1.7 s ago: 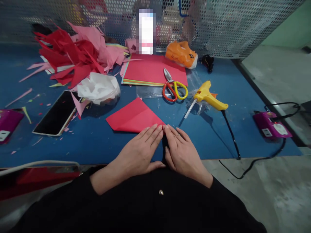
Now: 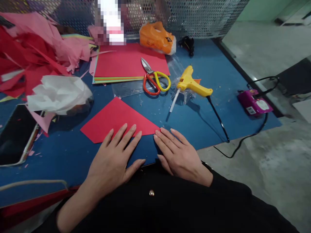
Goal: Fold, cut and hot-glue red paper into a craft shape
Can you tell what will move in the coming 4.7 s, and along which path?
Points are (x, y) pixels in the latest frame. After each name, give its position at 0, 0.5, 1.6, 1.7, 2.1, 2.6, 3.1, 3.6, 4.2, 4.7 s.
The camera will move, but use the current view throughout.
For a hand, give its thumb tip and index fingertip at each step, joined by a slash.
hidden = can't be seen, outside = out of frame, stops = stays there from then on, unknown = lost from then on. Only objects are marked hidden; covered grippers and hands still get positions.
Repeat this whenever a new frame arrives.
left hand: (143, 158)/(141, 133) (151, 157)/(150, 132) (134, 165)/(128, 139) (138, 164)/(133, 139) (134, 161)/(132, 139) (137, 163)/(132, 138) (133, 155)/(127, 135) (119, 163)/(110, 143) (118, 163)/(111, 143) (115, 163)/(112, 143)
right hand: (159, 154)/(154, 137) (158, 151)/(154, 133) (159, 150)/(155, 132) (157, 149)/(154, 132) (133, 157)/(131, 136) (164, 151)/(162, 132) (136, 152)/(131, 131) (118, 139)/(120, 117) (116, 139)/(125, 116) (113, 147)/(119, 119)

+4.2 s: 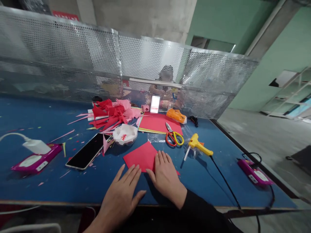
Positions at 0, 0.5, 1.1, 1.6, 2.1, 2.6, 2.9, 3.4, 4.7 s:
red paper sheet: (146, 157) (146, 157) (145, 156) (156, 134) (156, 149) (156, 154) (153, 147) (149, 143) (148, 137)
left hand: (145, 191)/(144, 171) (144, 188)/(143, 171) (135, 171)/(135, 157) (117, 129)/(120, 124) (152, 133)/(150, 135) (155, 136)/(153, 140) (146, 130)/(144, 135) (142, 128)/(140, 133) (137, 123)/(136, 125)
right hand: (147, 169)/(155, 154) (144, 175)/(150, 155) (157, 171)/(153, 169) (167, 134)/(169, 141) (166, 141)/(168, 147) (156, 138)/(158, 145) (165, 138)/(168, 144) (177, 130)/(176, 135) (182, 131)/(182, 137)

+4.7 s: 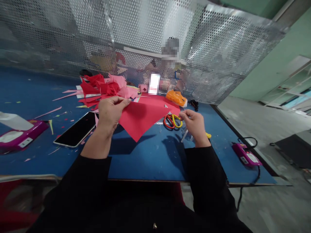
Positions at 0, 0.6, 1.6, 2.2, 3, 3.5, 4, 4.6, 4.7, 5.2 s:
red paper sheet: (144, 118) (147, 125) (150, 110) (150, 104) (161, 118) (159, 121) (144, 109) (141, 109) (142, 107) (151, 109)
scissors with red and yellow handles: (171, 119) (171, 119) (171, 119) (171, 119) (171, 119) (171, 119) (170, 114) (186, 115) (182, 117) (181, 118)
left hand: (131, 100)/(130, 102) (144, 108)/(141, 110) (144, 110)/(140, 107) (139, 102)/(136, 102) (146, 112)/(146, 119) (157, 123)/(156, 120) (144, 111)/(141, 109) (141, 109)/(139, 106) (142, 105)/(138, 103) (149, 109)/(145, 105)
right hand: (181, 113)/(180, 119) (160, 118)/(160, 119) (163, 117)/(165, 125) (169, 116)/(167, 118) (186, 111)/(176, 112) (183, 109)/(182, 99) (164, 119)/(168, 115) (171, 115)/(174, 113) (168, 118)/(169, 118) (171, 117)/(173, 121)

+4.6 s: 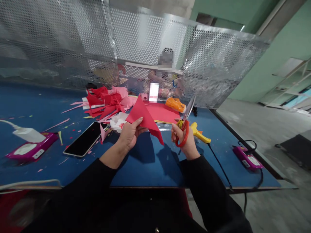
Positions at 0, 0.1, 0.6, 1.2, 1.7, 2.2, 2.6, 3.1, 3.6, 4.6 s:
red paper sheet: (144, 118) (144, 116) (152, 117) (155, 124) (154, 129) stops
scissors with red and yellow handles: (184, 124) (181, 126) (179, 131) (182, 128) (191, 154) (186, 160) (182, 158) (181, 159) (180, 158) (180, 161)
left hand: (144, 118)/(142, 116) (144, 114)/(141, 113) (151, 117)/(147, 114) (155, 130)/(154, 130) (155, 133)/(157, 133) (155, 134)/(156, 133) (157, 135)/(157, 134) (158, 135)/(159, 135) (159, 134)/(159, 135) (159, 133)/(159, 133)
right hand: (171, 122)/(174, 120) (169, 125)/(170, 125) (171, 124)/(174, 127) (174, 126)/(176, 127) (193, 161)/(180, 151) (185, 160)/(179, 167) (180, 156)/(179, 165) (177, 159)/(180, 167) (176, 157)/(176, 165) (174, 158)/(177, 168)

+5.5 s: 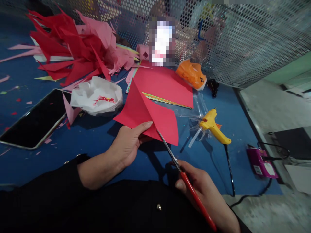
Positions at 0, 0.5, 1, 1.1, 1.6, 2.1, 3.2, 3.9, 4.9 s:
red paper sheet: (148, 115) (149, 119) (151, 119) (151, 119) (150, 118) (149, 117) (152, 122) (152, 119) (147, 130)
scissors with red and yellow handles: (180, 170) (182, 171) (181, 167) (180, 167) (179, 166) (180, 167) (176, 164) (176, 163) (185, 165)
left hand: (155, 121)/(151, 116) (156, 123)/(152, 115) (159, 124)/(152, 115) (157, 124)/(152, 115) (158, 124)/(152, 114) (153, 119)/(147, 111) (155, 122)/(148, 111) (155, 122)/(149, 112) (145, 114)/(144, 113)
right hand: (171, 180)/(172, 178) (179, 188)/(171, 175) (174, 181)/(168, 169) (174, 180)/(167, 169) (170, 175)/(169, 173) (171, 174)/(170, 171) (169, 175)/(169, 170) (165, 171)/(167, 168) (175, 176)/(179, 173)

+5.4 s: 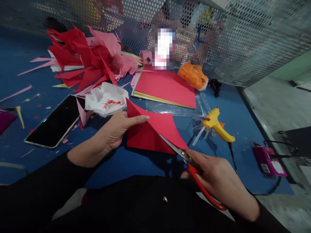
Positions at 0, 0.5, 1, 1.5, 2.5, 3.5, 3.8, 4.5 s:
scissors with red and yellow handles: (189, 161) (187, 161) (187, 160) (185, 160) (188, 164) (187, 164) (183, 163) (183, 164)
left hand: (152, 115)/(150, 115) (150, 120)/(147, 116) (149, 119)/(146, 117) (149, 120)/(148, 116) (151, 125)/(151, 119) (151, 125)/(151, 119) (151, 125)/(151, 121) (152, 127)/(150, 123)
right hand: (182, 169)/(181, 154) (184, 169)/(185, 152) (183, 166)/(187, 149) (181, 169)/(182, 151) (185, 178)/(187, 176) (188, 179)/(179, 173) (180, 177)/(172, 167) (174, 176)/(173, 169)

